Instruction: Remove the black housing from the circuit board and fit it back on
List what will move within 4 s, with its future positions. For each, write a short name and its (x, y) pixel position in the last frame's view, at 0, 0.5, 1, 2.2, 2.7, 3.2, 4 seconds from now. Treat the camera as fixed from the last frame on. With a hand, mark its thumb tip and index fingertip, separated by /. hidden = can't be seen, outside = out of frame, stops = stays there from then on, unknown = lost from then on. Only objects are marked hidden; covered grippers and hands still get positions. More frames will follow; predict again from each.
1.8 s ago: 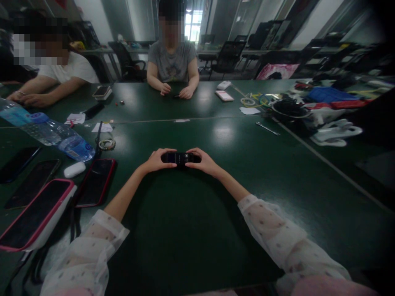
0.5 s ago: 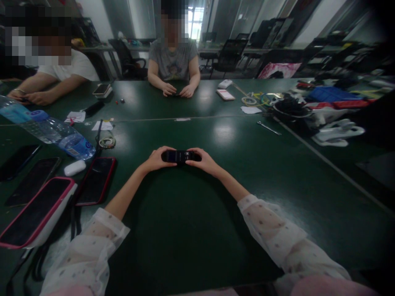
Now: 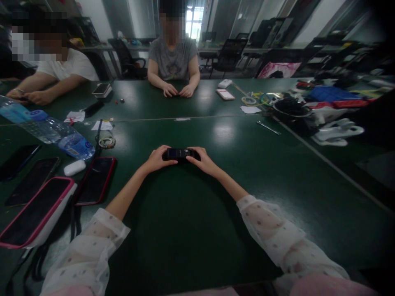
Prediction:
black plastic housing: (183, 155) (183, 154) (183, 154) (184, 154) (186, 152) (186, 148) (212, 141)
right hand: (188, 159)/(187, 149) (189, 161)/(187, 148) (189, 161)/(188, 148) (190, 161)/(189, 148) (190, 160)/(191, 147) (193, 156)/(195, 143) (211, 147)/(221, 140)

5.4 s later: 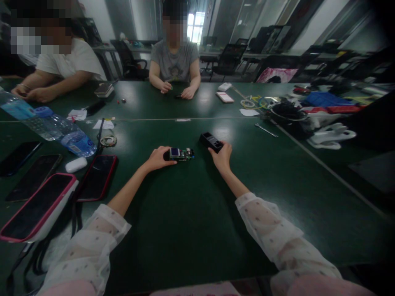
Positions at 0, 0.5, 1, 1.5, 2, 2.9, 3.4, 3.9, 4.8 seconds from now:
black plastic housing: (211, 142) (212, 141) (212, 138) (189, 144) (185, 149) (183, 153) (183, 154) (184, 154) (185, 152)
right hand: (211, 148)/(219, 142) (213, 147)/(221, 141) (213, 145)/(221, 139) (195, 152)/(198, 140) (191, 157)/(192, 143) (189, 161)/(190, 145) stops

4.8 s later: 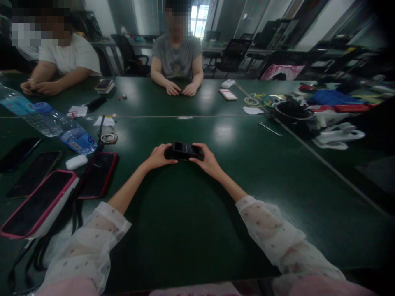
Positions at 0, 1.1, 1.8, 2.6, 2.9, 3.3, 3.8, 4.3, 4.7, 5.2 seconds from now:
black plastic housing: (187, 150) (210, 141) (209, 140) (209, 141) (208, 139) (199, 137) (187, 146) (184, 150) (183, 151) (182, 153)
right hand: (191, 159)/(193, 145) (207, 147)/(218, 141) (213, 143)/(221, 136) (207, 147)/(216, 140) (211, 145)/(217, 137) (205, 148)/(208, 135) (196, 155)/(196, 140) (193, 157)/(192, 142) (191, 159)/(191, 142) (190, 161)/(190, 146)

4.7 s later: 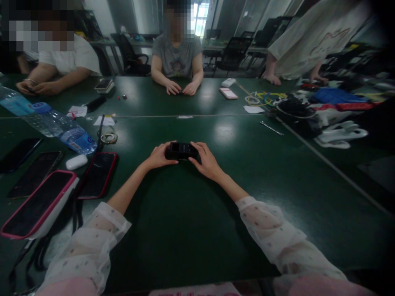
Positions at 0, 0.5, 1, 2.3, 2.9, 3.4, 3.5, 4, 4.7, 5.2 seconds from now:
black plastic housing: (183, 150) (182, 153) (182, 153) (183, 153) (186, 151) (206, 138) (209, 140) (210, 142) (210, 142) (206, 137)
right hand: (191, 159)/(191, 142) (190, 160)/(190, 145) (190, 160)/(189, 146) (189, 161)/(190, 148) (190, 159)/(192, 146) (207, 147)/(216, 138) (209, 147)/(218, 139) (213, 146)/(225, 139) (210, 147)/(220, 139) (208, 146)/(217, 137)

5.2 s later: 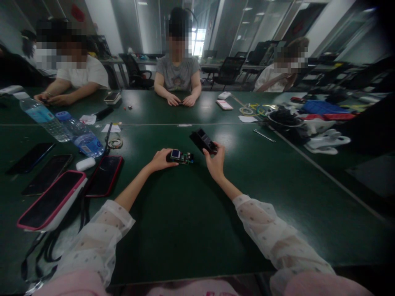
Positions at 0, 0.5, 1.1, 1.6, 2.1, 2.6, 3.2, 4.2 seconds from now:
black plastic housing: (204, 142) (187, 152) (183, 157) (182, 157) (182, 158) (184, 157) (186, 157) (207, 147)
right hand: (206, 150)/(214, 143) (193, 159)/(196, 147) (187, 165)/(190, 148) (187, 166)/(189, 149) (187, 166)/(188, 152) (188, 164)/(188, 150) (190, 163)/(191, 151) (206, 153)/(216, 145)

